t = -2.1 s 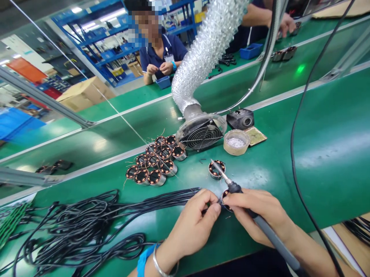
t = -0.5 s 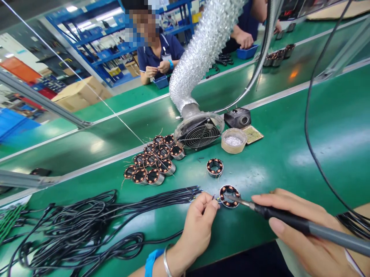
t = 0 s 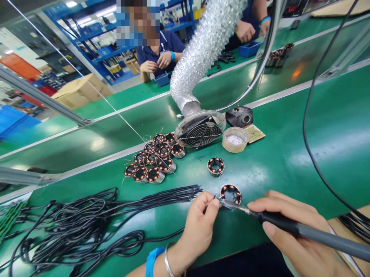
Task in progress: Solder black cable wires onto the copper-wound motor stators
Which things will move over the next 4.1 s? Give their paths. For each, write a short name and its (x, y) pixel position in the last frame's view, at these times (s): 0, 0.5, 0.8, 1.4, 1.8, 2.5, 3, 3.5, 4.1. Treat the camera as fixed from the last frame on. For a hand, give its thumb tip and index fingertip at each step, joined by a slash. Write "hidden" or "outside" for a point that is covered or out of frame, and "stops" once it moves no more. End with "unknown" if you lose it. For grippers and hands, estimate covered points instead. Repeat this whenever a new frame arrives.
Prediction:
soldering iron: (298, 228) (303, 243) (303, 242) (292, 178) (257, 202) (248, 207) (241, 206) (240, 206) (262, 187)
copper-wound motor stator: (231, 196) (231, 196) (231, 196) (231, 196) (229, 195) (227, 195) (224, 198) (223, 206) (238, 229)
black cable: (127, 243) (127, 243) (127, 243) (128, 242) (127, 243) (127, 241) (126, 243) (126, 242) (114, 251)
thin silver solder wire: (117, 112) (118, 111) (118, 111) (115, 109) (121, 106) (124, 110) (126, 109) (130, 109) (133, 113)
left hand: (220, 197)/(214, 210) (222, 197)/(216, 210) (222, 198)/(216, 210) (222, 198)/(215, 210) (220, 197)/(213, 203) (218, 195)/(213, 202) (216, 199)/(218, 205) (216, 214)/(225, 206) (212, 164)/(214, 164)
right hand: (264, 217)/(252, 213) (269, 222)/(254, 220) (275, 218)/(257, 220) (259, 160)/(256, 147) (236, 192)/(230, 186) (228, 198)/(220, 193) (225, 197)/(214, 192) (225, 195)/(217, 194) (238, 187)/(236, 176)

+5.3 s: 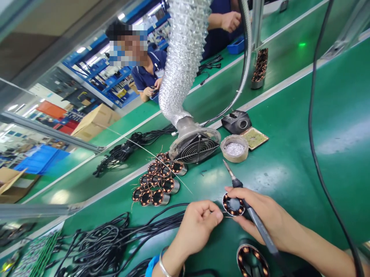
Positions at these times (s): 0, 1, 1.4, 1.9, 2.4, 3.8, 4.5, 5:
soldering iron: (253, 215) (260, 208) (257, 209) (254, 209) (250, 209) (239, 222) (241, 219) (237, 221)
copper-wound motor stator: (234, 203) (239, 205) (236, 208) (233, 211) (228, 216) (223, 215) (221, 214) (220, 211)
black cable: hidden hidden hidden hidden (119, 269) (148, 236) stops
thin silver solder wire: (130, 141) (130, 141) (140, 148) (132, 147) (141, 147) (133, 134) (111, 158) (121, 143)
left hand: (228, 210)/(219, 220) (227, 197)/(223, 207) (174, 219)/(177, 219) (110, 234)/(117, 239) (174, 235)/(173, 246) (211, 206)/(212, 216) (215, 213)/(210, 225) (215, 210)/(212, 221)

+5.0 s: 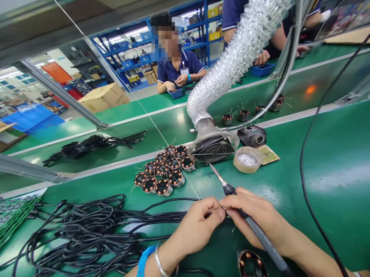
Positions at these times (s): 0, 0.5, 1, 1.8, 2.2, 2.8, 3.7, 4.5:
soldering iron: (251, 223) (285, 232) (293, 231) (277, 252) (285, 250) (287, 249) (258, 233) (259, 228)
thin silver solder wire: (153, 123) (150, 125) (150, 128) (153, 130) (154, 130) (155, 131) (152, 128) (141, 125)
left hand: (226, 210)/(219, 220) (219, 204)/(218, 210) (219, 203)/(219, 210) (220, 204)/(219, 212) (219, 204)/(219, 211) (219, 203)/(219, 212) (227, 207)/(220, 220) (224, 206)/(219, 220)
right hand: (232, 211)/(219, 207) (260, 215)/(245, 199) (263, 219)/(255, 213) (257, 234)/(243, 224) (265, 237)/(249, 224) (264, 237)/(248, 222) (237, 217)/(225, 211) (237, 212)/(231, 204)

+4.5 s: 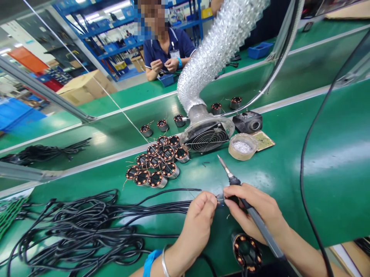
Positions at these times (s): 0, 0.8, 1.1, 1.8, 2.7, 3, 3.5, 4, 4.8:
soldering iron: (253, 214) (307, 227) (304, 229) (301, 248) (307, 245) (286, 226) (259, 227) (262, 222) (254, 221)
left hand: (218, 194)/(214, 208) (219, 194)/(216, 209) (219, 195)/(216, 210) (220, 195)/(216, 210) (220, 195)/(217, 211) (223, 196)/(217, 211) (222, 199)/(217, 214) (225, 199)/(218, 211) (222, 196)/(215, 211)
right hand: (232, 199)/(225, 193) (272, 215)/(262, 209) (268, 217)/(259, 212) (270, 231)/(256, 223) (274, 228)/(259, 218) (255, 207)/(246, 194) (236, 208)/(226, 206) (234, 211)/(229, 201) (235, 202)/(227, 199)

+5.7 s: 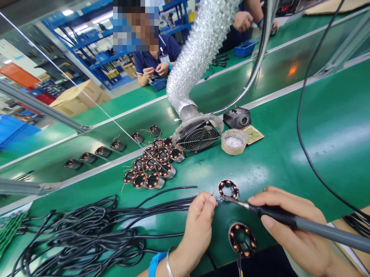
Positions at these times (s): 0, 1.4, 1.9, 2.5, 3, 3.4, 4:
soldering iron: (296, 222) (298, 242) (300, 241) (298, 239) (299, 189) (269, 200) (243, 201)
right hand: (262, 211)/(253, 206) (265, 227)/(251, 222) (266, 225)/(253, 219) (266, 224)/(254, 219) (264, 173)/(259, 163) (242, 182)/(236, 176) (228, 195)/(220, 191)

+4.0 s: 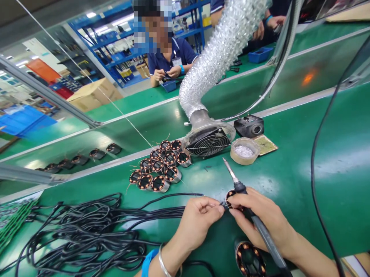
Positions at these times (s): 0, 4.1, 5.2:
soldering iron: (256, 219) hidden (250, 208)
copper-wound motor stator: (234, 202) (162, 120) (161, 123)
black cable: (154, 215) (94, 138) (94, 141)
thin silver solder wire: (127, 119) (147, 47) (147, 47)
copper-wound motor stator: hidden (137, 178) (214, 181)
left hand: (229, 208)/(224, 212) (142, 180)/(136, 180) (217, 185)/(214, 186)
right hand: (238, 209)/(230, 205) (149, 120)/(151, 115) (228, 201)/(235, 184)

